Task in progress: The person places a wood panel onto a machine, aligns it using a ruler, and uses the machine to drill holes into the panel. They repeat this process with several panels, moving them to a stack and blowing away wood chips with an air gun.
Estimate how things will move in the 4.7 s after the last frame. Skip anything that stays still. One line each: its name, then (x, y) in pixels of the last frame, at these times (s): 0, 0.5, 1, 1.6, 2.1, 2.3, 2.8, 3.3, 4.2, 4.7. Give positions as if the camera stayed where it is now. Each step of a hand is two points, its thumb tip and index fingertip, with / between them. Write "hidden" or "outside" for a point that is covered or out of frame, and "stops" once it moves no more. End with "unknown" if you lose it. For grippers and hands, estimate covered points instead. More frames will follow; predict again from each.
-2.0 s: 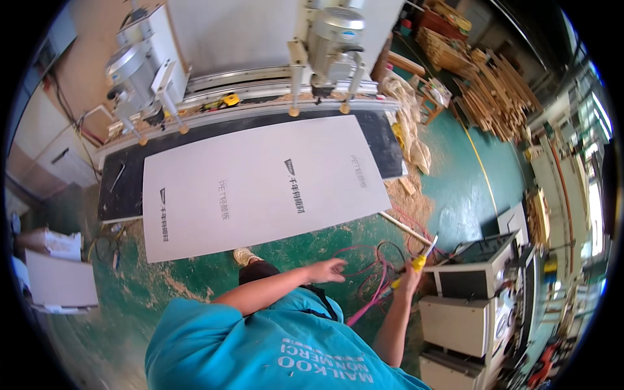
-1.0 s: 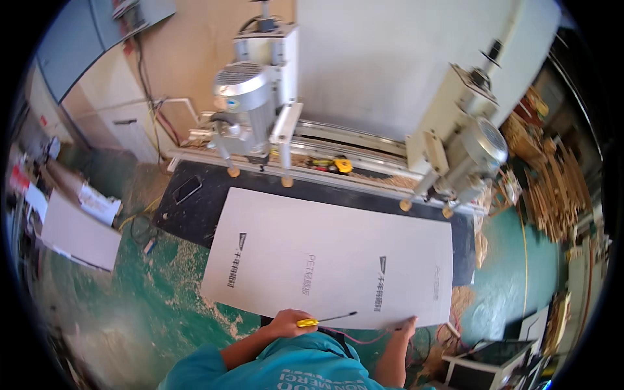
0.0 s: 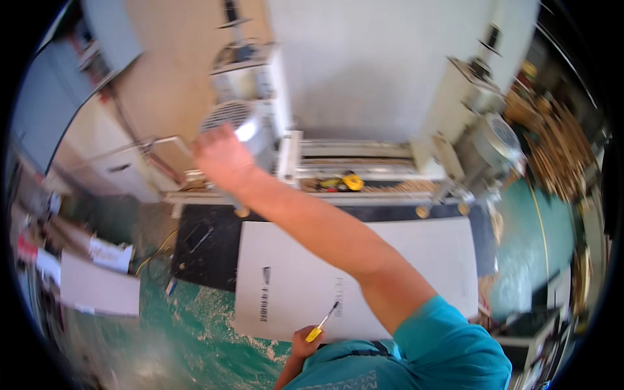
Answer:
yellow air gun with pink hose: (314, 333) (326, 337) (343, 329) (317, 336) (228, 356) (224, 358) (224, 359) (240, 377) outside outside
small metal scraper blade: hidden (431, 244) (464, 221) (434, 225) hidden hidden hidden (255, 244) (334, 301) (380, 327)
left hand: (323, 333)/(321, 329) (335, 340)/(326, 341) (352, 334)/(346, 337) (329, 337)/(319, 341) (235, 353)/(236, 359) (230, 354)/(230, 360) (229, 356)/(228, 361) (244, 371)/(244, 374) outside outside
right hand: (208, 161)/(207, 153) (433, 246)/(431, 246) (466, 223)/(466, 220) (434, 222)/(434, 221) (244, 229)/(244, 228) (259, 221)/(260, 220) (246, 261)/(247, 262) (256, 253)/(255, 251) (252, 326)/(253, 326) (390, 321)/(385, 322)

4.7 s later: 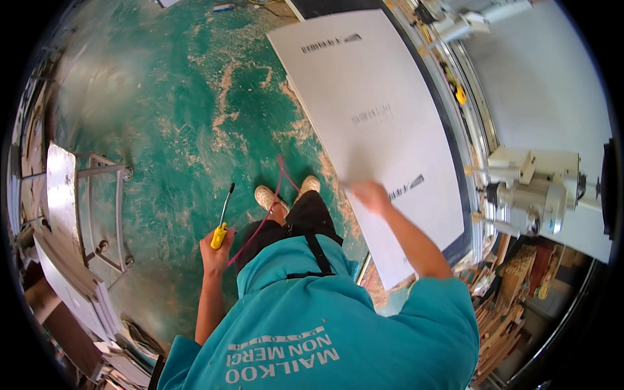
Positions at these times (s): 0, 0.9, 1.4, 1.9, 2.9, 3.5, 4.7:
yellow air gun with pink hose: (218, 236) (332, 298) (310, 314) (301, 313) (290, 278) (332, 232) (431, 184)
small metal scraper blade: (344, 185) (408, 268) (458, 223) (446, 213) (410, 186) (455, 244) hidden
left hand: (231, 232)/(230, 234) (340, 305)/(328, 300) (321, 315)/(309, 315) (312, 315)/(301, 315) (301, 281)/(294, 283) (341, 241)/(325, 241) (410, 202)/(423, 182)
right hand: (357, 192)/(353, 188) (410, 275)/(410, 274) (462, 223)/(461, 222) (350, 304)/(350, 303) (409, 195)/(407, 193) (453, 245)/(452, 246) (419, 186)/(419, 175)

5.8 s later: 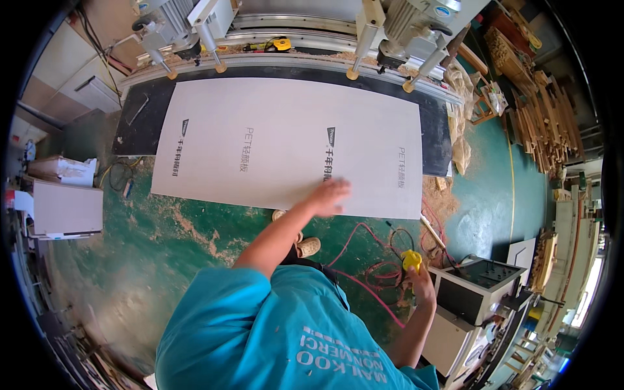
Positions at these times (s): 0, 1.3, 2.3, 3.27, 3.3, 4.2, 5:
large white wood panel: (288, 146) (315, 83) (322, 120) (294, 158) (294, 159) (283, 156) (283, 156)
yellow air gun with pink hose: (411, 260) (500, 262) (370, 222) (373, 233) (377, 233) (289, 171) (205, 193)
left hand: (342, 209)/(349, 193) (251, 43)/(266, 30) (309, 48)/(268, 49) (298, 94)/(291, 86) (296, 97)/(290, 86) (212, 224)/(200, 215) (214, 202)/(213, 200)
right hand: (411, 266)/(408, 261) (502, 268)/(499, 257) (372, 212)/(368, 205) (367, 225)/(366, 227) (369, 226)/(368, 229) (279, 180)/(286, 191) (354, 37)/(359, 41)

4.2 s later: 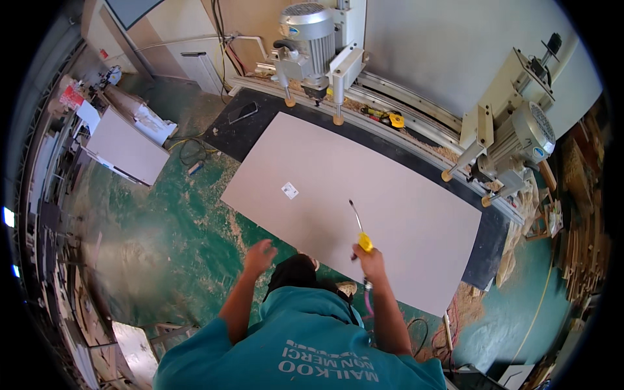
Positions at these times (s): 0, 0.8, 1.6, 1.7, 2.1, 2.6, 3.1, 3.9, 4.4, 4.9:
yellow air gun with pink hose: (365, 242) (290, 230) (341, 228) (339, 229) (338, 223) (328, 229) (336, 217) (310, 231) (260, 238) (205, 245)
small metal scraper blade: hidden hidden (466, 224) (466, 224) (474, 212) (476, 218) (469, 246) (469, 230) hidden hidden
left hand: (275, 252)/(267, 239) (295, 242)/(294, 239) (349, 236)/(350, 236) (346, 236)/(347, 237) (346, 231)/(345, 231) (337, 236)/(336, 236) (342, 227)/(343, 227) (318, 239)/(309, 241) (268, 240)/(262, 245) (210, 243)/(208, 249)
right hand: (354, 246)/(354, 257) (464, 151)/(467, 156) (466, 230)/(468, 228) (465, 231)/(465, 230) (476, 218)/(478, 221) (479, 223)/(478, 223) (467, 250)/(466, 251) (470, 235)/(471, 234) (387, 169)/(387, 169) (294, 116)/(297, 115)

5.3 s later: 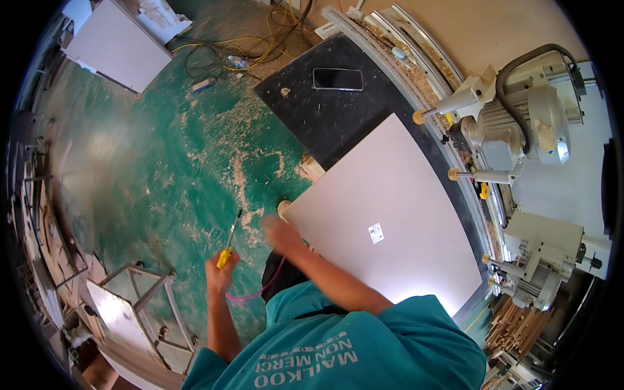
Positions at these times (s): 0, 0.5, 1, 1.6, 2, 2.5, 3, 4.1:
yellow air gun with pink hose: (225, 257) (273, 346) (300, 376) outside (387, 386) (388, 387) outside (443, 312)
small metal scraper blade: hidden hidden (339, 275) (395, 303) hidden hidden hidden hidden
left hand: (234, 256)/(234, 259) (276, 334)/(277, 335) (300, 360)/(300, 360) (337, 380)/(338, 380) (380, 376)/(378, 375) (381, 378)/(374, 378) (308, 387)/(310, 385) (400, 295)/(405, 291)
right hand: (266, 229)/(265, 226) (283, 211)/(280, 210) (348, 274)/(343, 274) (402, 303)/(399, 302) (431, 340)/(427, 341) (407, 341)/(406, 339) (492, 322)/(494, 322) (434, 307)/(433, 299)

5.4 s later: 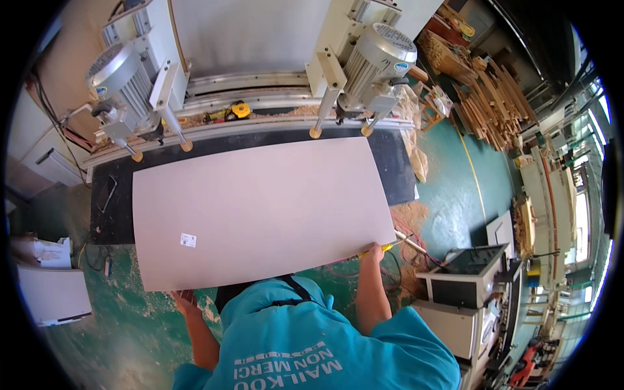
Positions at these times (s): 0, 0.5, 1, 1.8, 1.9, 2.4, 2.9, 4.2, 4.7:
large white wood panel: (263, 210) (254, 199) (258, 190) (261, 201) stops
yellow air gun with pink hose: (384, 249) (384, 233) (393, 221) (293, 194) stops
yellow and black tape measure: (240, 110) (240, 110) (240, 110) (244, 113) (239, 113) (257, 154) (190, 213) (229, 150) (212, 184)
left hand: (172, 289)/(179, 285) (175, 265)/(179, 262) (184, 254)/(190, 256) (245, 123)/(243, 112) (239, 122)/(238, 109) (262, 152)/(254, 154) (195, 210)/(200, 207) (125, 204)/(129, 206) (124, 211)/(133, 217)
right hand: (376, 238)/(377, 238) (374, 226)/(378, 222) (389, 224)/(394, 221) (315, 235)/(323, 215) (326, 247)/(335, 230) (287, 178)/(281, 177) (195, 226)/(184, 194) (230, 152)/(234, 153) (216, 188)/(218, 189)

